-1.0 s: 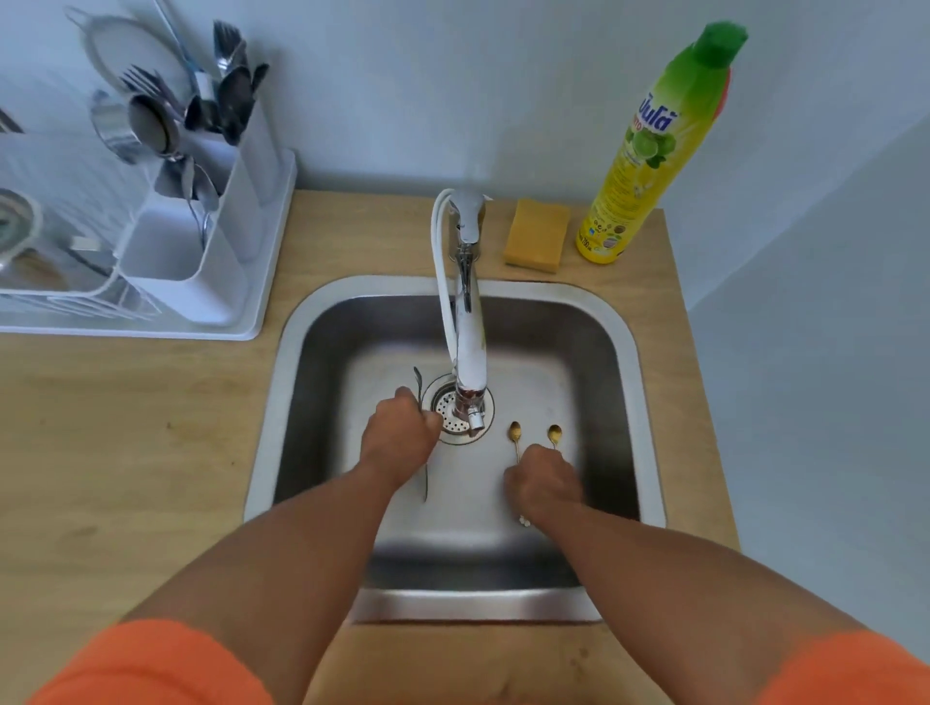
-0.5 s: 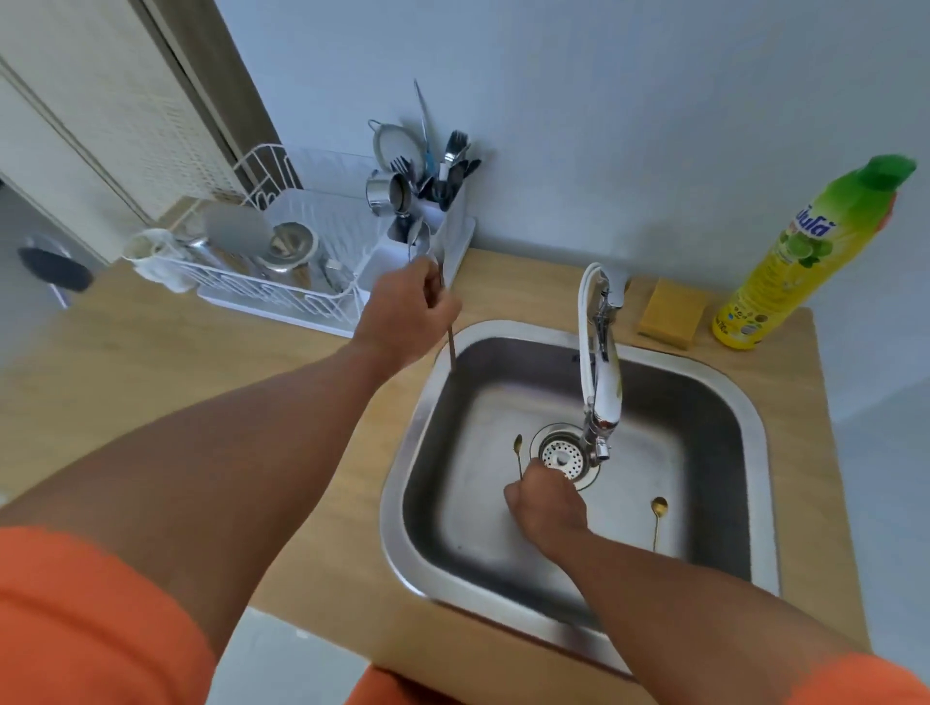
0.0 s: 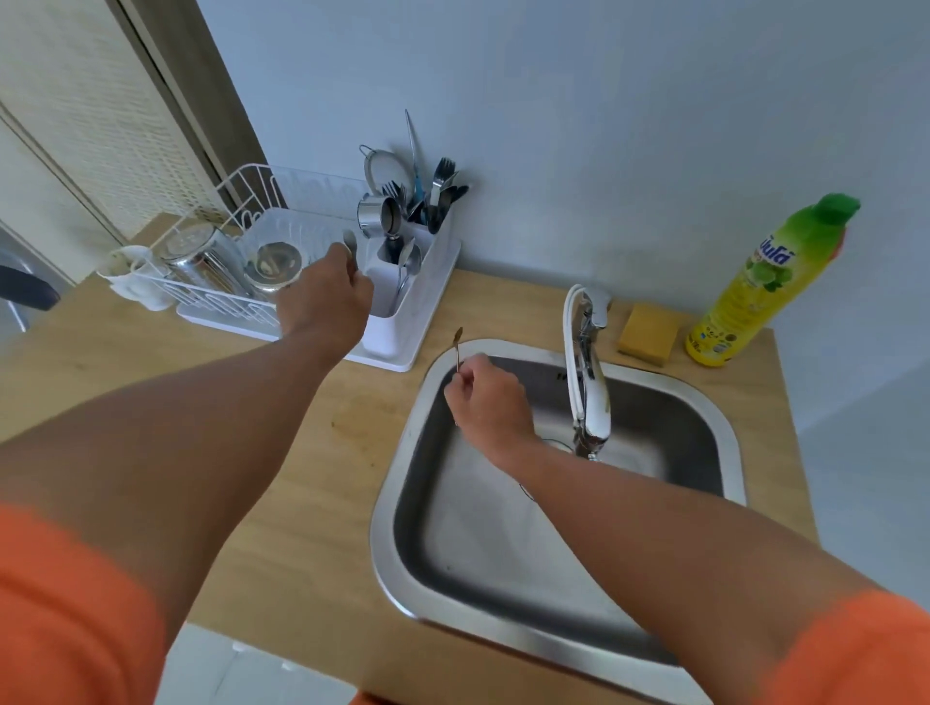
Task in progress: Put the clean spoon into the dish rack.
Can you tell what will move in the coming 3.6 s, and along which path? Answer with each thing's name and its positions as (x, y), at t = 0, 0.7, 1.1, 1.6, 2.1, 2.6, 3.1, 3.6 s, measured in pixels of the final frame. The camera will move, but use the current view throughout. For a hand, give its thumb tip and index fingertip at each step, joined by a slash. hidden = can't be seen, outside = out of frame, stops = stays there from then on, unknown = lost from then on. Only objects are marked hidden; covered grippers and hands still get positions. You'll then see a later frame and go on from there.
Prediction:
silver spoon: (353, 267) (387, 271) (387, 271) (387, 271) (387, 271) (387, 271) (387, 271) hidden
small gold spoon: (459, 362) (391, 277) (402, 291) (402, 291) (402, 291) (402, 291) (402, 291) hidden
small gold spoon: (640, 549) (640, 549) (640, 549) (640, 549) (646, 564) (620, 561) (459, 395) (390, 241)
left hand: (354, 271)/(345, 276) (357, 328)/(350, 343) (368, 371)/(360, 375) (385, 427)/(377, 400) (384, 423)/(379, 383) stops
right hand: (459, 378)/(464, 387) (398, 282)/(397, 295) (421, 331)/(420, 315) (555, 502)/(547, 494) (641, 559)/(655, 536) (622, 563)/(625, 563) (461, 398)/(462, 406) (396, 245)/(393, 257)

